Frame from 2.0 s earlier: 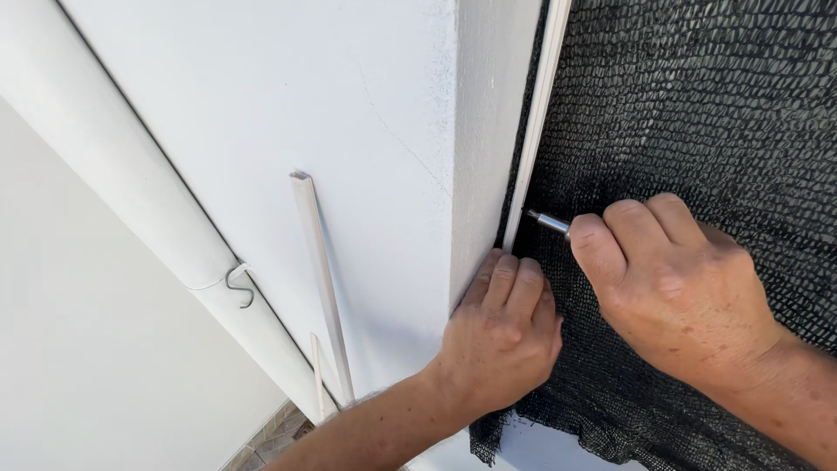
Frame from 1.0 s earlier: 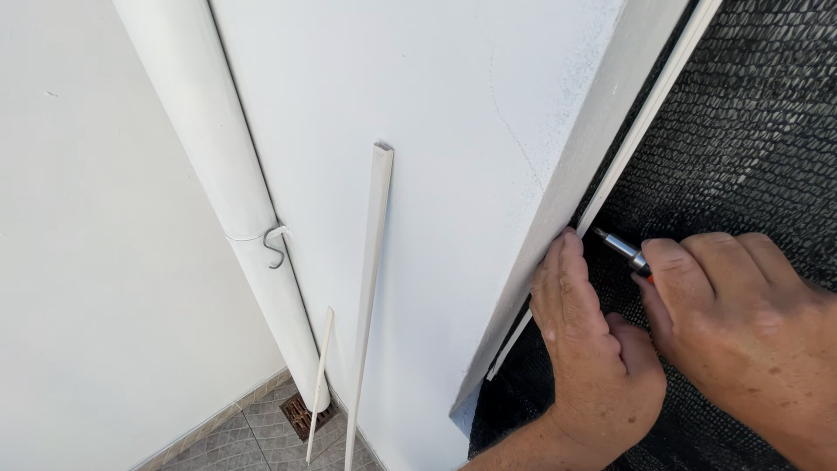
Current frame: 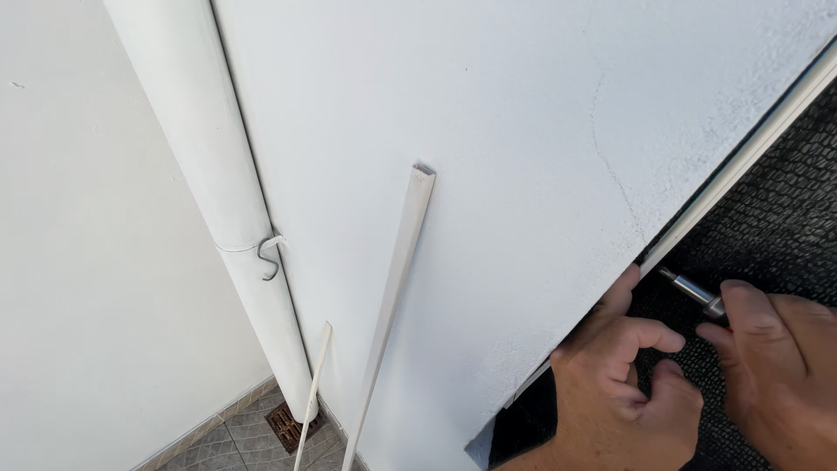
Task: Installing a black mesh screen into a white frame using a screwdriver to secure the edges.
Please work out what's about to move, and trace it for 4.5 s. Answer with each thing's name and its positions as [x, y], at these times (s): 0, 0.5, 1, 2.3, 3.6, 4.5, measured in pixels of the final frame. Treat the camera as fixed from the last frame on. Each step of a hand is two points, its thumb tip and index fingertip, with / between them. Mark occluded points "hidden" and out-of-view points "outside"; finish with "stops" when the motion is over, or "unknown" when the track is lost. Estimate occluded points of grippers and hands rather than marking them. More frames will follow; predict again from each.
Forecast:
screwdriver with red and black handle: [711, 305] [717, 306] [704, 296] [700, 297] [698, 292] [697, 287]
long white plastic frame strip: [693, 216] hidden hidden hidden [702, 174] [684, 194]
left hand: [665, 368]/[675, 349] [643, 364]/[653, 339] [634, 362]/[643, 329] [640, 360]/[640, 333] [634, 348]/[640, 326] [644, 352]/[647, 337]
right hand: [704, 322]/[729, 286] [723, 314]/[738, 293] [698, 292]/[733, 278] [687, 299]/[725, 281] [690, 302]/[734, 271] [719, 275]/[729, 297]

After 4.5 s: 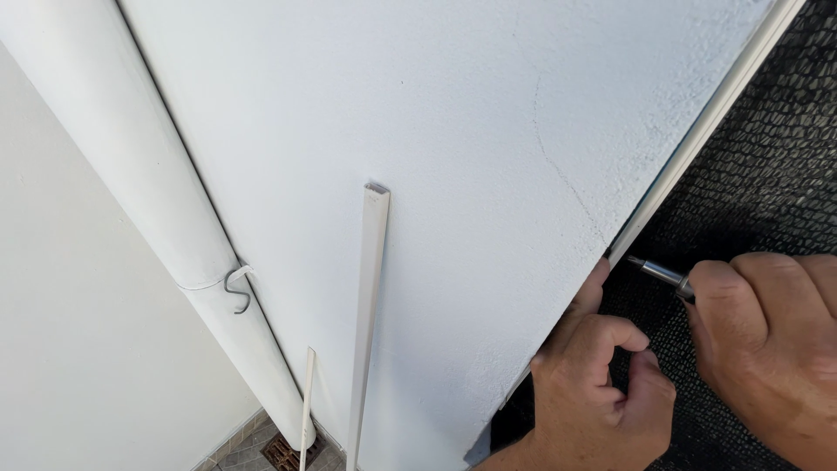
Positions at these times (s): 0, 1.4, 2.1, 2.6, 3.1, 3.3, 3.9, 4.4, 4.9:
screwdriver with red and black handle: [681, 283] [651, 281] [658, 269] [657, 273] [657, 277] [653, 278] [666, 276] [649, 254] [651, 250]
long white plastic frame strip: [658, 194] hidden [661, 204] [661, 208] [660, 211] [659, 212] [654, 225] [641, 217] [654, 199]
left hand: [639, 361]/[641, 347] [621, 366]/[623, 342] [631, 365]/[635, 341] [632, 362]/[634, 340] [631, 363]/[636, 339] [631, 362]/[634, 342] [661, 375]/[614, 269] [707, 365]/[609, 282] [667, 284]/[634, 265]
right hand: [702, 270]/[714, 290] [648, 251]/[640, 274] [650, 261]/[655, 265] [647, 259]/[663, 266] [650, 260]/[664, 266] [656, 260]/[659, 274] [656, 261]/[660, 266] [642, 260]/[670, 265] [624, 258]/[658, 259]

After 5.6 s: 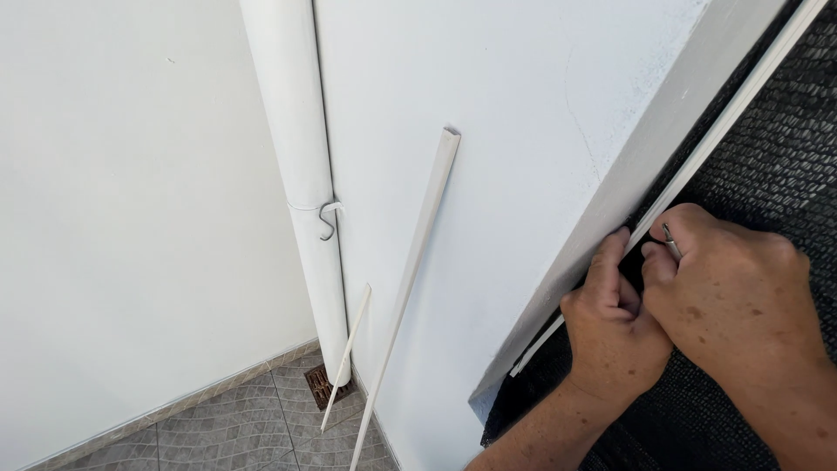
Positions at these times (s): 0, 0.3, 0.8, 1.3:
screwdriver with red and black handle: [672, 246] [684, 260] [701, 276] [706, 282]
left hand: [654, 282]/[631, 234] [661, 302]/[626, 230] [664, 306]/[649, 238] [650, 315]/[613, 334]
right hand: [668, 248]/[675, 254] [672, 243]/[671, 244] [675, 258]/[672, 261] [706, 265]/[711, 300]

